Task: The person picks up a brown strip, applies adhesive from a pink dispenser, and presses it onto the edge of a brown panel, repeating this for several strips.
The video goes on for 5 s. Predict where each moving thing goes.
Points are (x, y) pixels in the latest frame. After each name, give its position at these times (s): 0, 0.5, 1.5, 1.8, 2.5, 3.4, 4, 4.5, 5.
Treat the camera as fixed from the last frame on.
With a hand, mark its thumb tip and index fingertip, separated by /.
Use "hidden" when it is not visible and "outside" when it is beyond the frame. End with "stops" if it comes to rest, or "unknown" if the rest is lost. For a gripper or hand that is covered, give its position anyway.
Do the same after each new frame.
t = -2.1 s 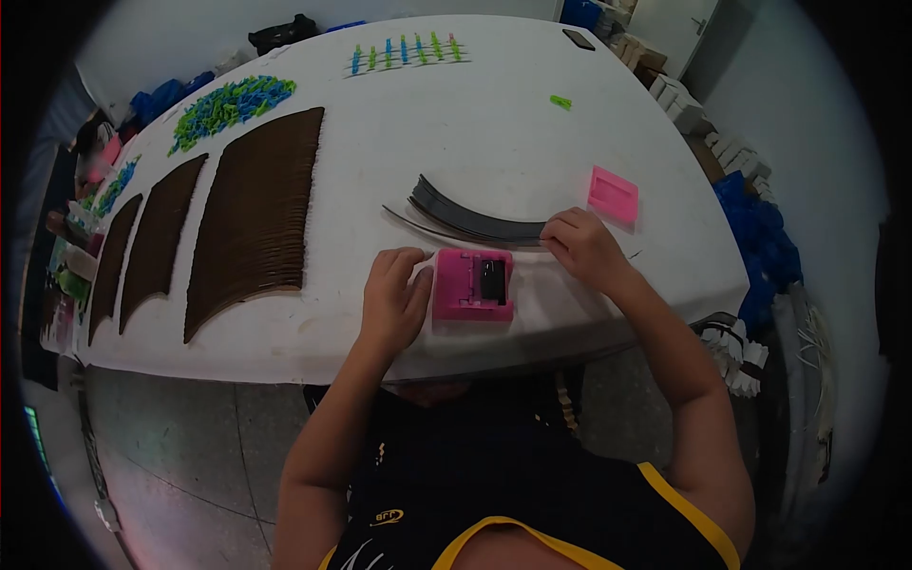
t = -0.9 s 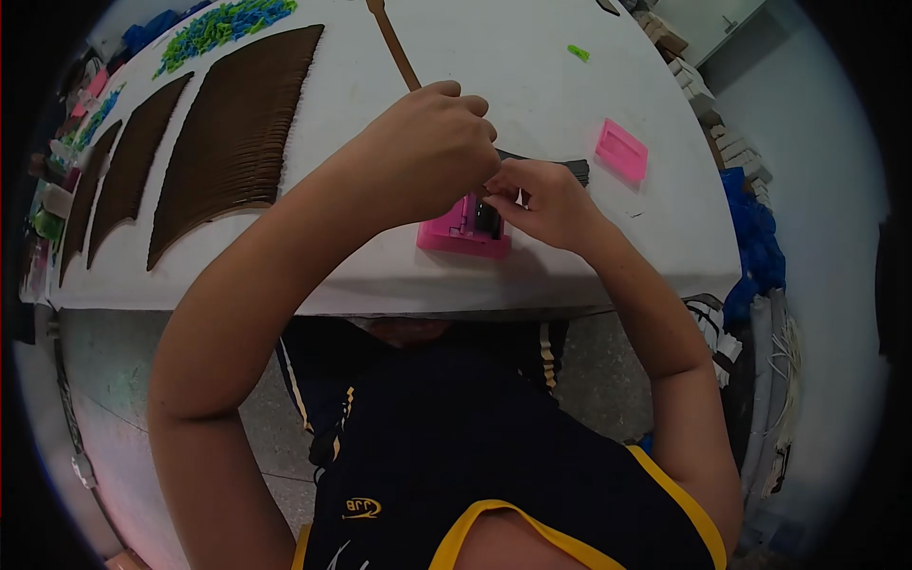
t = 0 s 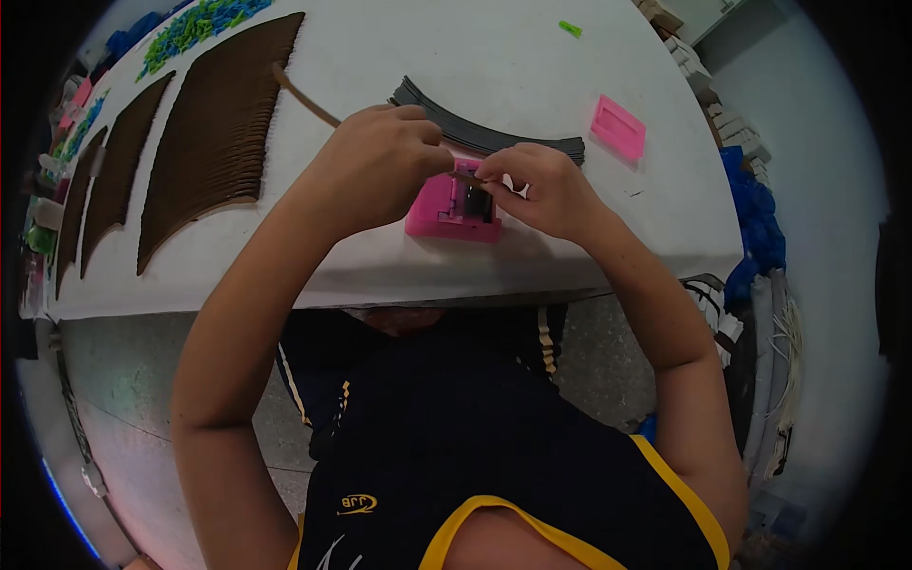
curved brown strip: (339, 124) (358, 165) (547, 199) (587, 193) (603, 154) (509, 27) (441, 1) outside (414, 8)
left hand: (415, 169)/(433, 168) (435, 196)/(460, 185) (448, 187)/(472, 182) (468, 186)/(490, 184) (505, 161)/(509, 153) (381, 105)/(382, 90) (350, 29)/(356, 19) (383, 9)/(393, 11) (396, 28)/(397, 28)
right hand: (495, 188)/(485, 175) (519, 195)/(508, 189) (652, 233)/(649, 226) (682, 219)/(679, 210) (715, 155)/(714, 153) (603, 101)/(611, 84) (542, 16)/(544, 13) outside (480, 18)/(485, 14)

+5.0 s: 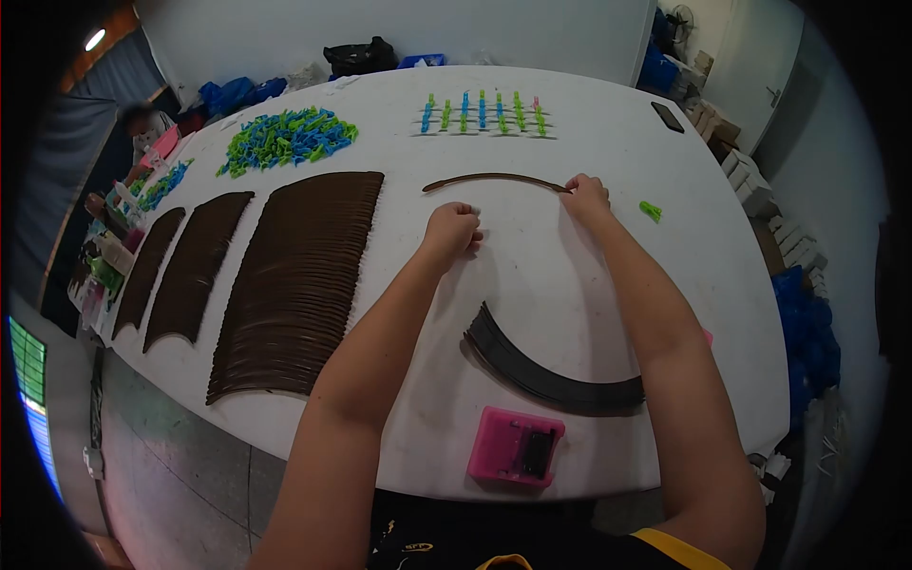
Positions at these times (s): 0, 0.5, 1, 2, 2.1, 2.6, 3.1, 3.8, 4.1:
curved brown strip: hidden hidden hidden (464, 397) (456, 392) (464, 363) (464, 360) (435, 425) (435, 428)
left hand: (477, 221)/(478, 217) (450, 279)/(462, 268) (453, 390)/(473, 378) (541, 431)/(550, 421) (529, 438)/(538, 429) (502, 445)/(514, 446) (495, 441)/(504, 448) (506, 455)/(523, 450) (499, 452)/(521, 450)
right hand: (561, 197)/(567, 190) (597, 323)/(596, 322) (611, 411)/(616, 411) (599, 441)/(609, 439) (600, 442)/(608, 436) (544, 454)/(544, 444) (532, 452)/(534, 440) (573, 457)/(561, 453) (572, 460)/(561, 455)

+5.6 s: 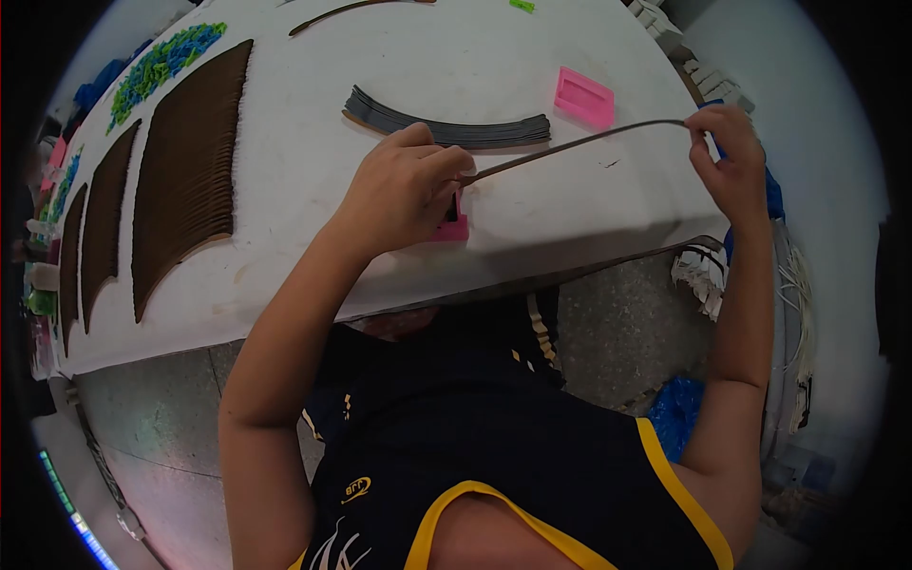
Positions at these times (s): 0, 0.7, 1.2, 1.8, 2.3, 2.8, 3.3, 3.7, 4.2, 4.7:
curved brown strip: (584, 140) (528, 131) (479, 29) outside (361, 3) stops
left hand: (443, 186)/(463, 173) (404, 138)/(409, 123) (292, 130)/(302, 112) (302, 54)/(305, 43) (342, 29)/(350, 27) (356, 37)/(352, 33) (364, 29)/(354, 23) (363, 28)/(353, 20) (341, 37)/(325, 36) (339, 38)/(320, 36)
right hand: (699, 136)/(694, 123) (675, 149)/(672, 144) (622, 112)/(619, 80) (502, 11)/(503, 6) outside (435, 19)/(443, 9) (416, 31)/(430, 15) stops

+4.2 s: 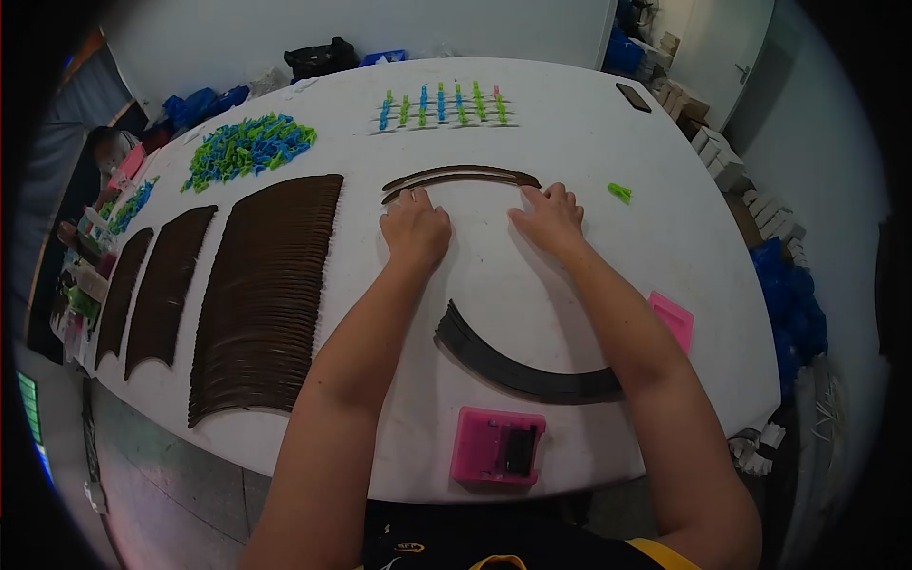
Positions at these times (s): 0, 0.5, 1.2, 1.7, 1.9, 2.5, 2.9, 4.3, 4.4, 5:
curved brown strip: hidden hidden hidden hidden hidden (514, 415) (435, 399) (402, 396) (398, 409) (412, 432)
left hand: (438, 211)/(421, 203) (435, 212)/(415, 200) (431, 245)/(423, 231) (430, 388)/(426, 377) (432, 405)/(429, 392) (483, 430)/(483, 418) (500, 436)/(508, 429) (462, 445)/(478, 445) (463, 446)/(478, 446) (479, 448)/(503, 445)
right hand: (514, 215)/(527, 191) (514, 216)/(528, 192) (593, 405)/(598, 395) (603, 403)/(606, 405) (606, 403)/(610, 404) (602, 399)/(604, 399) (580, 440)/(584, 432) (529, 450)/(522, 442) (537, 452)/(526, 446) (556, 453)/(542, 451)

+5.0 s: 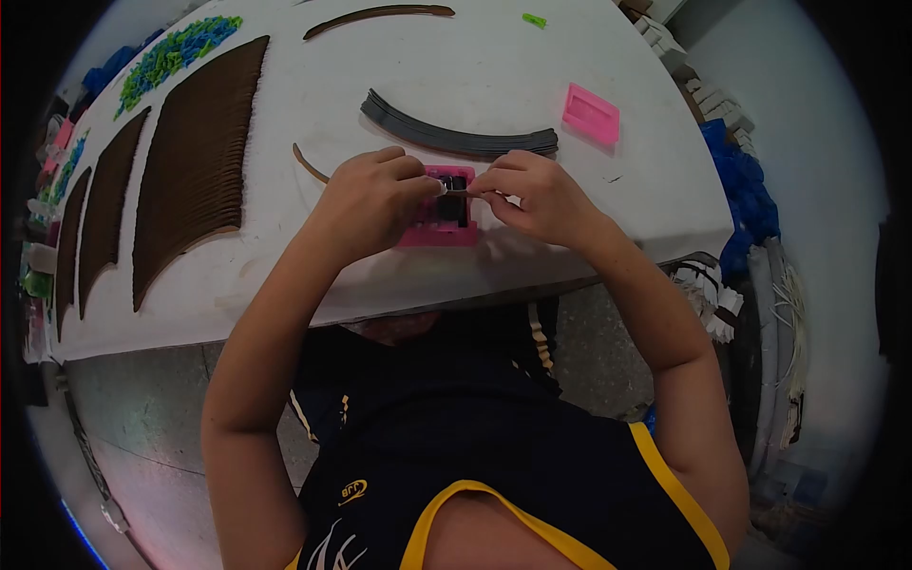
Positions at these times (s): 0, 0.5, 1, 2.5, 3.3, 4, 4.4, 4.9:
curved brown strip: (336, 185) (448, 191) (511, 193) (517, 90) (426, 10) (378, 18) stops
left hand: (409, 200)/(432, 187) (412, 199)/(438, 189) (418, 195)/(442, 186) (372, 111)/(380, 95) (321, 57)/(317, 52) (362, 32)/(371, 37) (370, 46)/(365, 43) (377, 40)/(367, 32)
right hand: (493, 198)/(476, 191) (565, 202)/(553, 196) (633, 214)/(628, 206) (699, 154)/(672, 143) (534, 29)/(534, 22) (446, 12)/(449, 12) (450, 30)/(456, 24) (435, 45)/(446, 28)

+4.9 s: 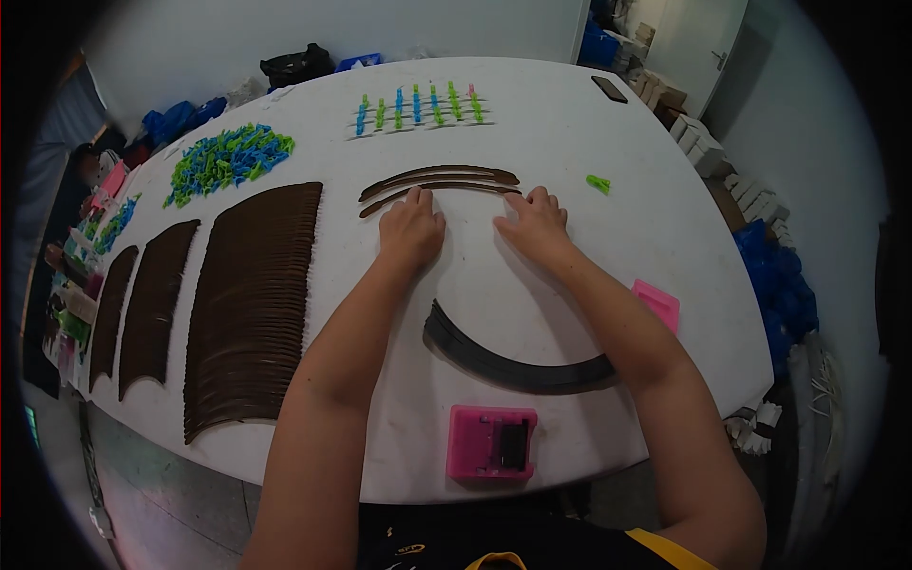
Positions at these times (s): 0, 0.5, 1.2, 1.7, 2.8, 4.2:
curved brown strip: hidden hidden hidden hidden (440, 415) (393, 394)
left hand: (438, 217)/(427, 203) (438, 214)/(429, 196) (413, 220)/(394, 213) (414, 220)/(394, 212) (523, 431)/(525, 422) (460, 446)/(468, 447)
right hand: (499, 225)/(509, 199) (497, 218)/(513, 193) (507, 229)/(520, 201) (585, 376)/(589, 362) (569, 430)/(581, 426) (523, 444)/(518, 434)

